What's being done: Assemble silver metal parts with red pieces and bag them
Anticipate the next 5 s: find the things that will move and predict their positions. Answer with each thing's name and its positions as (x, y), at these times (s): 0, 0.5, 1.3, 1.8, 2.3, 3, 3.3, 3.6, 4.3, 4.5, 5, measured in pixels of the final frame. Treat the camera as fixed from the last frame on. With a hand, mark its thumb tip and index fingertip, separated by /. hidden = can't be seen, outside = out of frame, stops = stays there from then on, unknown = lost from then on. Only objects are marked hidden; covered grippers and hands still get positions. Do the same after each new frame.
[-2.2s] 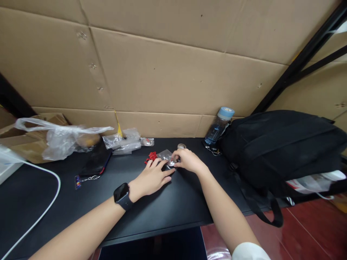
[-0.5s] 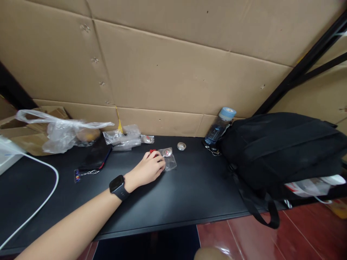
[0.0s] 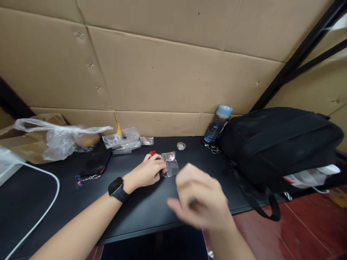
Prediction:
small clear plastic bag: (170, 164) (170, 160) (172, 159) (170, 158) (169, 160) (158, 140) (161, 140) stops
silver disc pair with red pieces: (170, 157) (170, 156) (173, 159) (171, 158) (171, 160) (158, 140) stops
round silver metal disc: hidden hidden hidden hidden hidden hidden (179, 145) (180, 146) (180, 148) (176, 143) (160, 149)
left hand: (160, 172)/(164, 173) (165, 161)/(165, 163) (168, 164)/(167, 156) (163, 158)/(164, 162) (164, 160)/(162, 161) (152, 153)/(155, 151) (151, 155)/(155, 153) (152, 158)/(156, 155) (153, 153)/(153, 154) (155, 151)/(155, 152) (156, 149)/(159, 149)

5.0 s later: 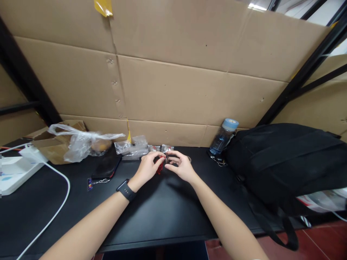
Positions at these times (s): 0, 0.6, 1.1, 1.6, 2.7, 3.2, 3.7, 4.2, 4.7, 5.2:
round silver metal disc: (168, 158) (166, 159) (166, 158) (165, 159) (166, 159) (168, 159) (171, 167) (175, 176) stops
small red piece: (164, 159) (163, 159) (162, 159) hidden hidden hidden (174, 165) (177, 173) stops
left hand: (164, 158)/(166, 158) (163, 160)/(165, 159) (162, 162)/(164, 161) (163, 159)/(164, 159) (164, 159)/(166, 159) (166, 160)/(167, 160) (170, 170)/(172, 163) (158, 175)/(160, 174) (162, 170)/(160, 173) (165, 165)/(166, 168)
right hand: (166, 166)/(167, 154) (164, 167)/(165, 155) (164, 167)/(166, 155) (164, 167)/(166, 155) (164, 167)/(167, 158) (170, 160)/(169, 164) (174, 162)/(174, 164) (182, 162)/(180, 161) (187, 163)/(184, 160) (189, 162)/(184, 158)

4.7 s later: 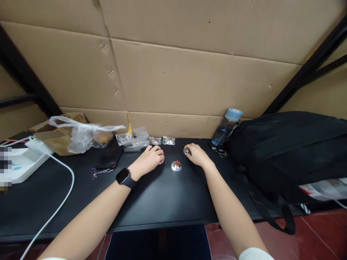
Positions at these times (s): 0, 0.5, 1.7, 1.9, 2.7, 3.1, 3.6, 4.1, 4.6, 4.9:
round silver metal disc: (176, 166) (176, 166) (176, 166) (176, 166) (176, 166) (176, 166) (176, 166) (176, 166) (174, 160) (177, 145)
round silver metal disc: (187, 151) (186, 150) (187, 150) (182, 145) (168, 150) (168, 151) (169, 154) (171, 158) (169, 159) (166, 151)
small red piece: (177, 162) (177, 162) (177, 162) (177, 162) (177, 162) (177, 162) (177, 162) (178, 156) (179, 149) (179, 145)
left hand: (163, 161)/(162, 163) (166, 156)/(167, 158) (168, 155)/(168, 156) (168, 152)/(168, 153) (166, 150)/(167, 151) (168, 152)/(170, 153) (171, 154)/(172, 149) (171, 157)/(171, 158) (168, 155)/(169, 157) (165, 151)/(167, 153)
right hand: (188, 154)/(185, 150) (190, 153)/(185, 149) (188, 154)/(186, 148) (182, 151)/(181, 143) (168, 156)/(170, 152) (171, 151)/(171, 153) (175, 152)/(174, 153) (173, 155)/(173, 154) (177, 159)/(177, 160) (179, 146)/(180, 147)

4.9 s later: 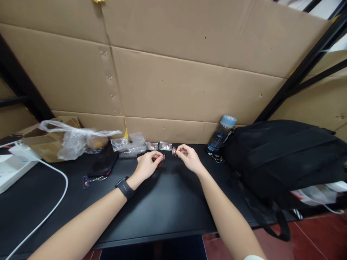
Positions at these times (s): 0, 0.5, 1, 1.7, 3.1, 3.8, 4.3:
round silver metal disc: (174, 151) (166, 157) (166, 158) (175, 149) (182, 152) (185, 169) (177, 170)
round silver metal disc: (163, 157) (164, 157) (165, 158) (174, 149) (181, 152) (184, 170) (177, 171)
small clear plastic bag: hidden hidden hidden hidden (167, 154) (172, 162) (170, 162)
small red piece: (176, 152) (168, 156) hidden hidden hidden hidden hidden
left hand: (162, 157)/(163, 159) (164, 157)/(164, 157) (162, 157)/(163, 157) (134, 147)/(133, 145) (160, 161)/(162, 162) (174, 187)/(179, 178) (171, 186)/(180, 180)
right hand: (176, 152)/(177, 153) (167, 157)/(168, 157) (165, 163)/(166, 154) (175, 155)/(177, 144) (181, 158)/(179, 148) (186, 179)/(184, 169) (182, 174)/(179, 166)

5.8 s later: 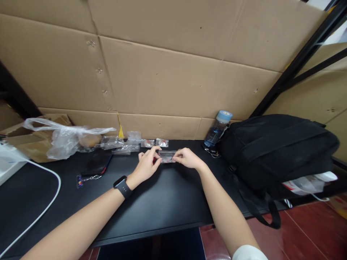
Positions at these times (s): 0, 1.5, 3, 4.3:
small clear plastic bag: (167, 156) (175, 144) stops
round silver metal disc: hidden (181, 153) (175, 155) (160, 154)
small red piece: hidden hidden (167, 167) (158, 154)
left hand: (160, 158)/(162, 151) (156, 159)/(160, 157) (168, 169)/(167, 167) (158, 154)/(159, 154)
right hand: (173, 159)/(173, 161) (181, 144)/(180, 145) (176, 163)/(172, 154) (160, 162)/(162, 150)

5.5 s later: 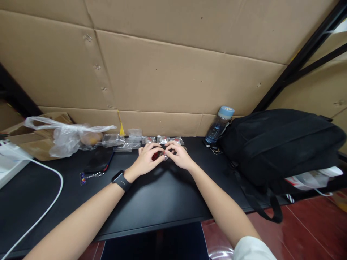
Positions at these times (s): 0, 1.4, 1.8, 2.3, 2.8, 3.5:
round silver metal disc: (165, 155) (169, 168) stops
round silver metal disc: hidden (182, 149) (162, 148) (160, 149) (161, 150) (163, 159)
left hand: (164, 155)/(165, 151) (157, 151)/(157, 151) (159, 150)/(159, 151) (158, 150)/(159, 150) (159, 150)/(159, 151) (163, 158)/(163, 158)
right hand: (165, 152)/(166, 154) (183, 152)/(180, 148) (163, 155)/(163, 144) (160, 157)/(163, 146) (163, 151)/(163, 152) (165, 157)/(165, 156)

